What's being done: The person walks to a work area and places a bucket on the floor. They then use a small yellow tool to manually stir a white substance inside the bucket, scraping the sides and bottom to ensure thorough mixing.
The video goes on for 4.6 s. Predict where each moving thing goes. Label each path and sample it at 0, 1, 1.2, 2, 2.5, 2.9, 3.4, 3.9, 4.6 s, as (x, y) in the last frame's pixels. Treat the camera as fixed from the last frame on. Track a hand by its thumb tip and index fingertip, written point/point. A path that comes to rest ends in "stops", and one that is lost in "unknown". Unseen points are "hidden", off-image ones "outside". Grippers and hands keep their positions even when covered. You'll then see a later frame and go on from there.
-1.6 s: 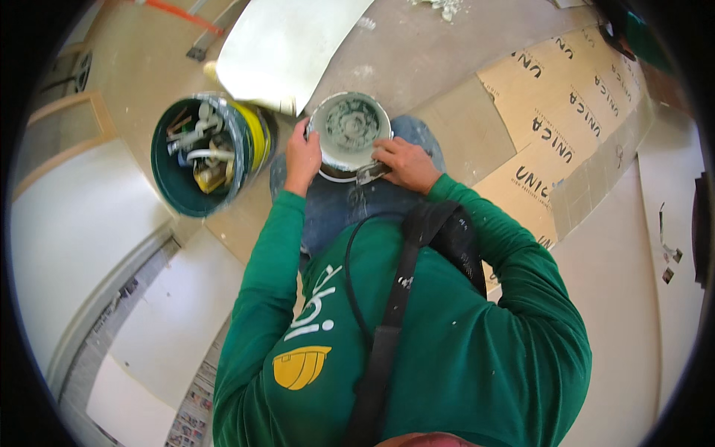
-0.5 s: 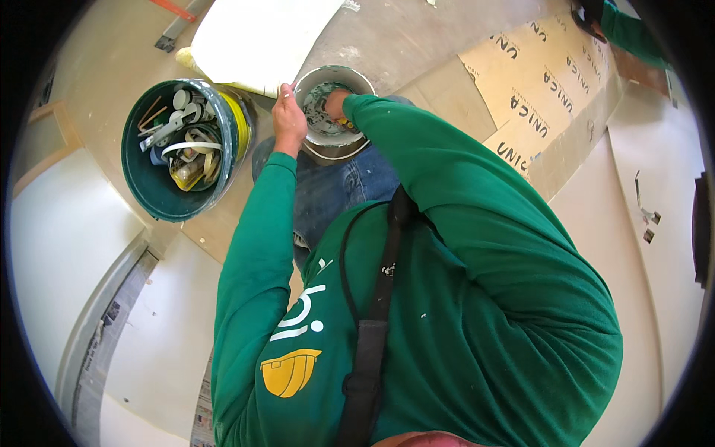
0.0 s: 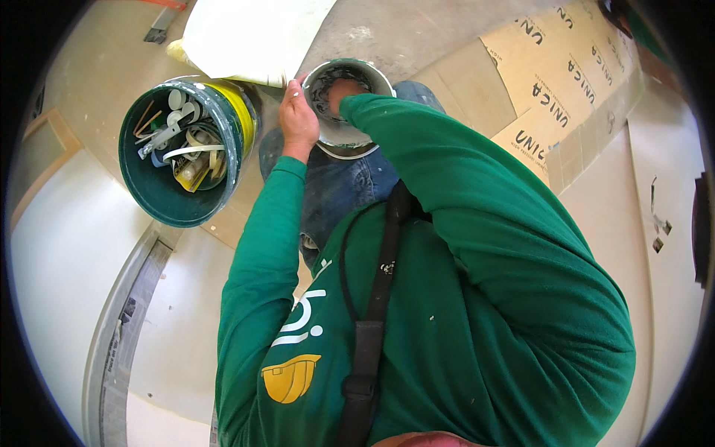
small yellow-handled scraper: (350, 108) (338, 109) (329, 100) (334, 97) (335, 105) (327, 113) (338, 107) (333, 117) (319, 95)
right hand: (335, 104)/(337, 96) (340, 105)/(339, 103) (337, 99)/(336, 91) (334, 102)/(330, 93) (333, 103)/(329, 97) (335, 109)/(326, 102) (328, 93)/(328, 95) (322, 108)/(326, 105) (330, 87)/(325, 86)

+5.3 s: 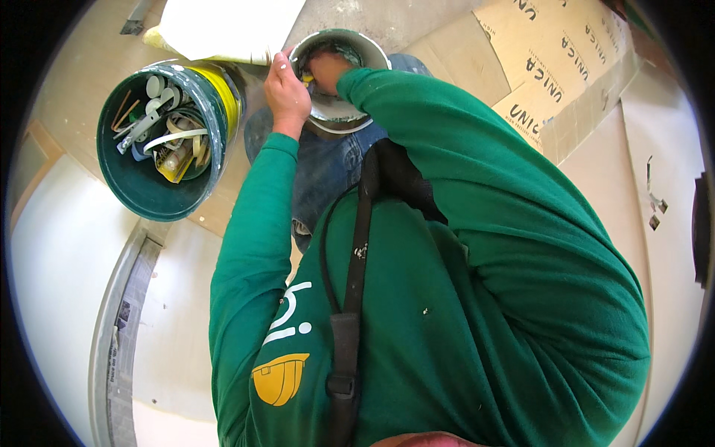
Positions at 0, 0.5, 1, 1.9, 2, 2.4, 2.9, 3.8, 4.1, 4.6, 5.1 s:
small yellow-handled scraper: (307, 78) (306, 82) (308, 69) (303, 64) (318, 54) (314, 64) (335, 44) (344, 44) (318, 64) (321, 62) (318, 78)
left hand: (280, 56)/(295, 50) (279, 58)/(294, 51) (280, 57)/(295, 51) (279, 57)/(295, 50) (281, 55)/(297, 49) (285, 48)/(302, 46) stops
right hand: (315, 71)/(313, 66) (313, 77)/(311, 75) (315, 69)/(313, 65) (310, 74)/(314, 66) (314, 64)/(321, 58) (311, 74)/(313, 65) (325, 53)/(334, 49) (329, 49)/(338, 48) (320, 69)/(326, 61) (328, 69)/(327, 65) (326, 71)/(327, 68)

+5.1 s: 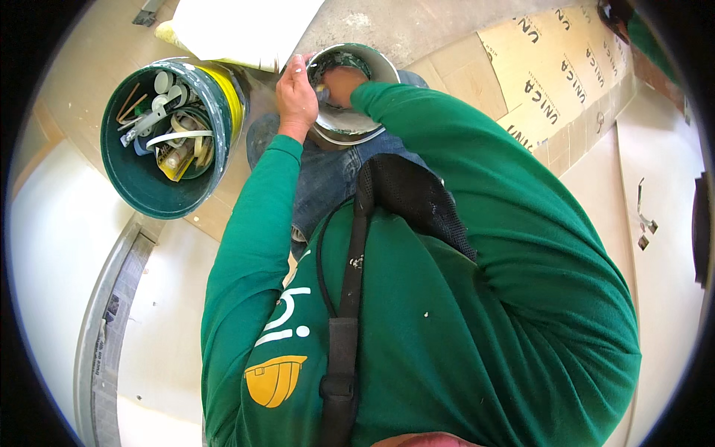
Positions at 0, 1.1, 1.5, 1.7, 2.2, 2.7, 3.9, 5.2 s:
small white mixing bucket: (350, 92) (350, 93) (350, 92) (351, 91) (353, 94) (361, 82) (357, 78) (356, 77)
small yellow-handled scraper: (321, 89) (319, 90) (318, 91) (320, 80) (328, 73) (351, 47) (326, 55) (323, 56)
left hand: (298, 57)/(311, 56) (296, 57)/(312, 55) (296, 57)/(312, 54) (296, 59)/(310, 55) (315, 43)/(328, 47) (316, 52)/(317, 48) (306, 50)/(312, 45) (309, 51)/(314, 45)
right hand: (329, 83)/(330, 79) (329, 84)/(327, 82) (330, 85)/(330, 79) (328, 85)/(327, 78) (334, 88)/(334, 81) (342, 60)/(350, 60) (321, 67)/(325, 59) (326, 63)/(330, 55)

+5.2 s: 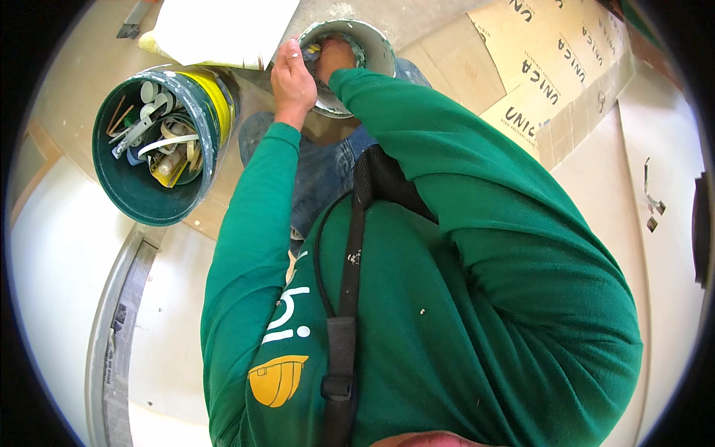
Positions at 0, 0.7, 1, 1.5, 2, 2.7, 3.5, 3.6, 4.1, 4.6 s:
small yellow-handled scraper: (312, 50) (315, 61) (316, 60) (312, 77) (319, 61) (323, 73) (329, 62) (337, 51) (333, 62) (331, 61)
right hand: (316, 57)/(319, 49) (320, 67)/(318, 63) (327, 65)/(324, 61) (321, 71)/(320, 68) (333, 61)/(330, 58) (336, 65)/(336, 64) (342, 66)/(337, 54) (343, 63)/(338, 50) (338, 69)/(330, 57) (332, 70)/(324, 59)

